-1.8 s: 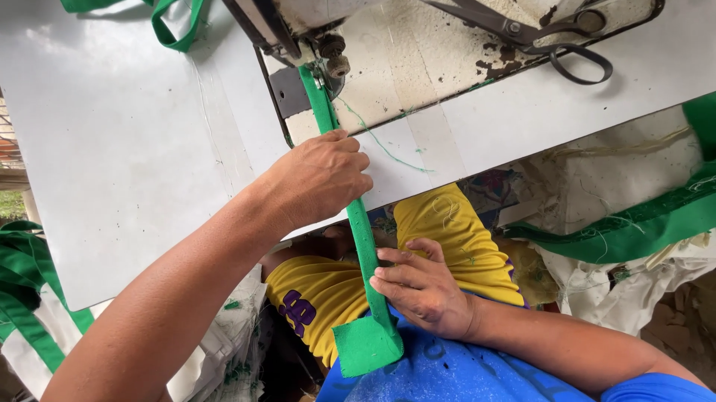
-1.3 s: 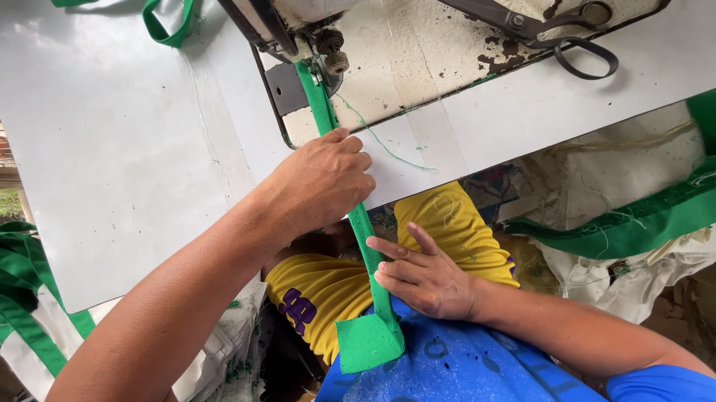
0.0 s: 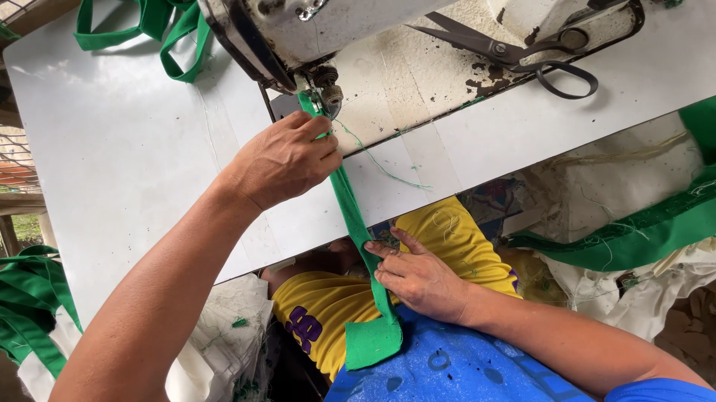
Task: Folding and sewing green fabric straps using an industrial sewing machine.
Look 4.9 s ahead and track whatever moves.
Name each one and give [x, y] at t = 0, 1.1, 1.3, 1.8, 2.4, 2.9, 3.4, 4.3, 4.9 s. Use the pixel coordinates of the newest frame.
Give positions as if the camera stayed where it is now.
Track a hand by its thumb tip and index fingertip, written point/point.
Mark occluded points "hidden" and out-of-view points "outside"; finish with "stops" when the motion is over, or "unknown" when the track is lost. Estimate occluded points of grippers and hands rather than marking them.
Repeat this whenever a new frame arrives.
green fabric strap: [351, 214] [351, 214] [351, 214] [352, 217] [337, 197] [336, 192] [333, 175] [328, 172] [317, 137]
left hand: [323, 155]/[319, 165] [334, 161]/[326, 138] [346, 170]/[327, 139] [353, 199]/[336, 162] [349, 198]/[330, 161] [337, 163]/[318, 132] [341, 172]/[326, 153] [321, 133]/[315, 129] [319, 158]/[295, 135]
right hand: [377, 274]/[376, 274] [377, 281]/[376, 279] [377, 283]/[374, 280] [385, 292]/[374, 293] [363, 285]/[355, 282] [356, 241]/[346, 241] [351, 217]/[343, 215] [328, 154]/[324, 152] [334, 132]/[325, 127]

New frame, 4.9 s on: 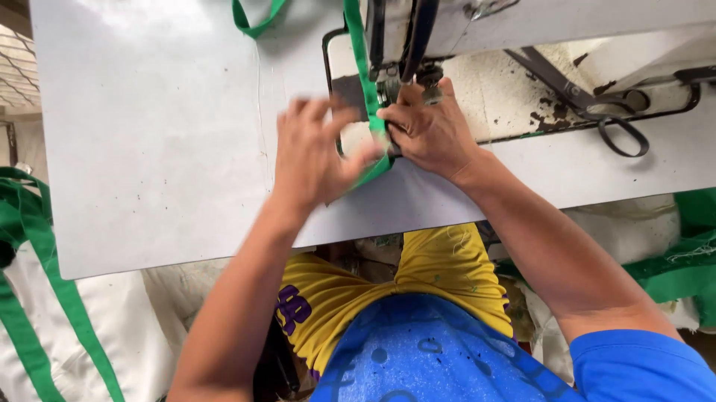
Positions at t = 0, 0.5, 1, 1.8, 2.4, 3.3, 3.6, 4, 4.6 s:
green fabric strap: [377, 125] [378, 145] [382, 154] [382, 151] [383, 143] [382, 148] [383, 149] [381, 145] [382, 154]
left hand: [386, 148]/[359, 117] [396, 205]/[392, 211] [401, 216]/[398, 213] [385, 215]/[381, 223] [371, 164]/[374, 162] [372, 160]/[361, 179] [386, 204]/[379, 214] [392, 165]/[362, 151] [366, 200]/[360, 203]
right hand: [389, 123]/[382, 116] [412, 208]/[411, 196] [419, 203]/[412, 223] [399, 218]/[408, 234] [401, 218]/[407, 232] [397, 221]/[399, 233] [396, 222]/[401, 234] [394, 223]/[397, 234] [394, 230]/[399, 236]

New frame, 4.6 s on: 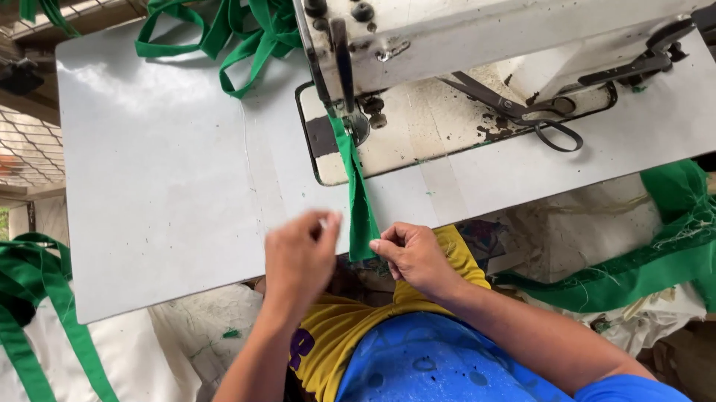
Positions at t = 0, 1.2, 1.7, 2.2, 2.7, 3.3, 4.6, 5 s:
left hand: [340, 216]/[338, 221] [369, 248]/[364, 238] [356, 246]/[351, 239] [357, 248]/[346, 250] [354, 250]/[349, 250] [355, 258]/[358, 242] [365, 254]/[370, 253] [358, 241]/[364, 233]
right hand: [373, 244]/[380, 249] [375, 247]/[381, 258] [368, 249]/[375, 256] [371, 248]/[379, 258] [370, 249]/[379, 262] [369, 249]/[381, 261] [366, 240]/[358, 230] [371, 250]/[375, 252]

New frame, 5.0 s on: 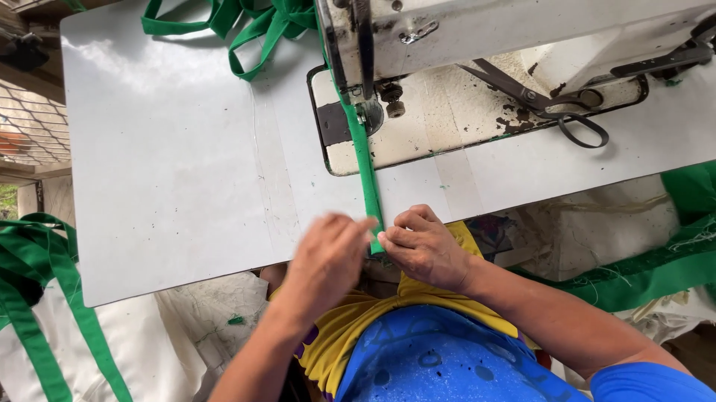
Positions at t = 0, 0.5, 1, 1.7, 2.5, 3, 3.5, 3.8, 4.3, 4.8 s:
green fabric strap: [367, 176] [370, 181] [376, 186] [374, 175] [373, 175] [372, 160] [364, 157] [371, 154] [369, 158] [363, 155]
left hand: [368, 233]/[375, 225] [361, 168]/[357, 178] [370, 165]/[358, 178] [370, 167]/[363, 145] [380, 195]/[373, 171] [360, 165]/[367, 151] [356, 162]/[358, 167] [370, 165]/[371, 167] [375, 198]/[371, 208] [367, 197]/[368, 204]
right hand: [381, 243]/[385, 245] [387, 239]/[387, 239] [391, 243]/[392, 244] [394, 248]/[393, 241] [391, 252]/[388, 239] [385, 219]/[381, 209] [377, 211]/[370, 204] [388, 212]/[380, 207] [382, 214]/[379, 209] [379, 216]/[373, 212]

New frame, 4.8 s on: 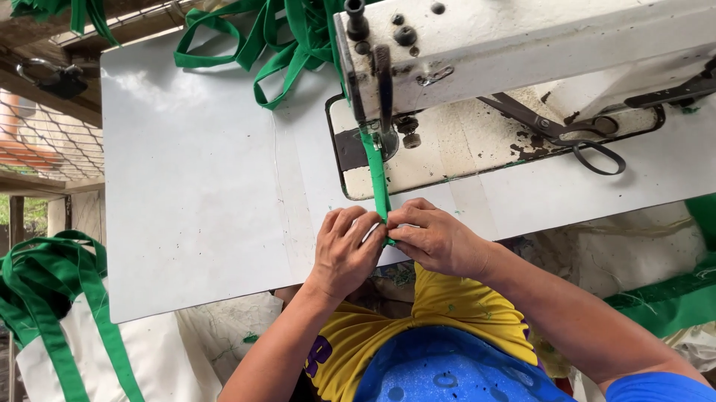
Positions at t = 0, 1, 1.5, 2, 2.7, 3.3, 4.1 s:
green fabric strap: [378, 182] [384, 185] [384, 184] [383, 180] [383, 184] [381, 171] [375, 160]
left hand: [382, 223]/[382, 230] [394, 233]/[386, 238] [391, 234]/[385, 233] [387, 239]/[396, 212] [385, 246]/[392, 216] [382, 227]/[386, 199] [382, 194]/[379, 184]
right hand: [393, 241]/[387, 237] [399, 242]/[393, 235] [399, 243]/[395, 238] [399, 243]/[398, 241] [397, 249]/[392, 242] [392, 221]/[389, 219] [389, 186]/[384, 183]

